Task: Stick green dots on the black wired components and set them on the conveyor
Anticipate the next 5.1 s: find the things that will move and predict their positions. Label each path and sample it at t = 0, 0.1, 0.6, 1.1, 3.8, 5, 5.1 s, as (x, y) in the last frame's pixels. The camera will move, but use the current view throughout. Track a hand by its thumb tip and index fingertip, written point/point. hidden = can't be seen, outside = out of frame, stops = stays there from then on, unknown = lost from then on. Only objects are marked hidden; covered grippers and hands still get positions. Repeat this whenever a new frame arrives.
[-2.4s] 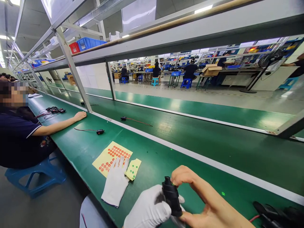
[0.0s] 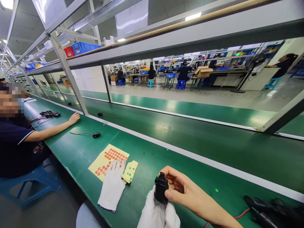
black component with red wire: (161, 188) (171, 172) (183, 127) (118, 121) stops
black component with red wire: hidden hidden hidden hidden (154, 205) (163, 198) (164, 199)
left hand: (156, 187)/(163, 219) (154, 179)/(172, 200) (153, 178)/(161, 187) (155, 182)/(160, 189) (170, 209)/(171, 204) (156, 184)/(176, 197) (156, 187)/(177, 195)
right hand: (163, 191)/(161, 186) (173, 172)/(172, 167) (184, 133)/(186, 131) (216, 169)/(213, 166) (165, 206)/(166, 202) (170, 180)/(168, 191) (172, 184)/(168, 190)

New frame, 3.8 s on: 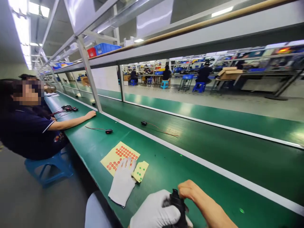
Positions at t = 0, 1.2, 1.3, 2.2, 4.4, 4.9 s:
black component with red wire: (178, 206) (182, 200) (184, 201) (191, 202) (136, 119) (136, 119)
left hand: (188, 217)/(186, 212) (171, 188)/(194, 206) (173, 190)/(195, 204) (187, 221)/(174, 188) unknown
right hand: (180, 212)/(182, 209) (188, 186)/(185, 197) (192, 191)/(185, 196) (197, 209)/(185, 190) (291, 209)/outside outside/(302, 224)

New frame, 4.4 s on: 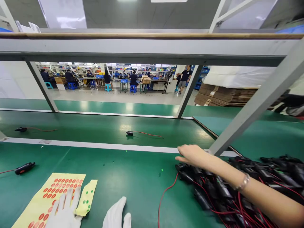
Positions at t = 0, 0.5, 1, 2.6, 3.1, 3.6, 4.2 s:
black component with red wire: (183, 169) (180, 167) (119, 219) (124, 217) (120, 212) (116, 207) (124, 212)
right hand: (175, 156)/(179, 154) (179, 164)/(179, 160) (132, 211)/(120, 207) unknown

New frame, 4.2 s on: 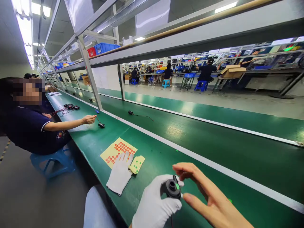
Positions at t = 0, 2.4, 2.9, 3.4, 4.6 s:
black component with red wire: (173, 189) hidden hidden (123, 108) (123, 108)
left hand: (185, 200)/(179, 181) (136, 170)/(136, 157) (129, 162)/(132, 158) (160, 196)/(161, 186) (186, 199)/(191, 204)

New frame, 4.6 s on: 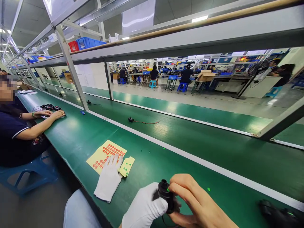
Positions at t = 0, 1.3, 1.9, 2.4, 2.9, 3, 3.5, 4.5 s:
black component with red wire: (166, 196) (169, 207) (169, 199) (162, 189) (187, 111) (174, 126) (125, 121) (125, 121)
left hand: (174, 199)/(178, 202) (176, 214)/(173, 199) (168, 214)/(164, 191) (154, 184)/(173, 205) (140, 183)/(144, 175) (116, 167)/(121, 157) (158, 196)/(157, 186) (166, 214)/(162, 198)
right hand: (176, 199)/(166, 190) (174, 221)/(163, 192) (179, 198)/(168, 189) (167, 195)/(158, 194) (182, 118)/(182, 115) (170, 133)/(172, 131) (238, 170)/(239, 170) (167, 212)/(163, 189)

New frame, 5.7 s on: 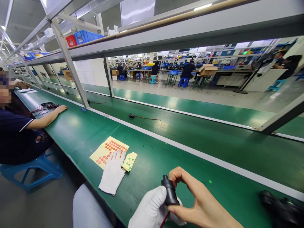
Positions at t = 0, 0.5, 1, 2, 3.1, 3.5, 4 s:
black component with red wire: (170, 192) (169, 190) (170, 201) (176, 195) (170, 181) (177, 123) (166, 125)
left hand: (161, 185)/(179, 206) (159, 182)/(179, 195) (180, 211)/(175, 189) (184, 220)/(158, 183) (156, 182)/(168, 184) (133, 173)/(141, 167) unknown
right hand: (176, 203)/(173, 189) (172, 190)/(172, 188) (179, 220)/(169, 185) (191, 201)/(176, 188) (172, 179)/(170, 181) (176, 126)/(177, 124) (242, 164)/(237, 156)

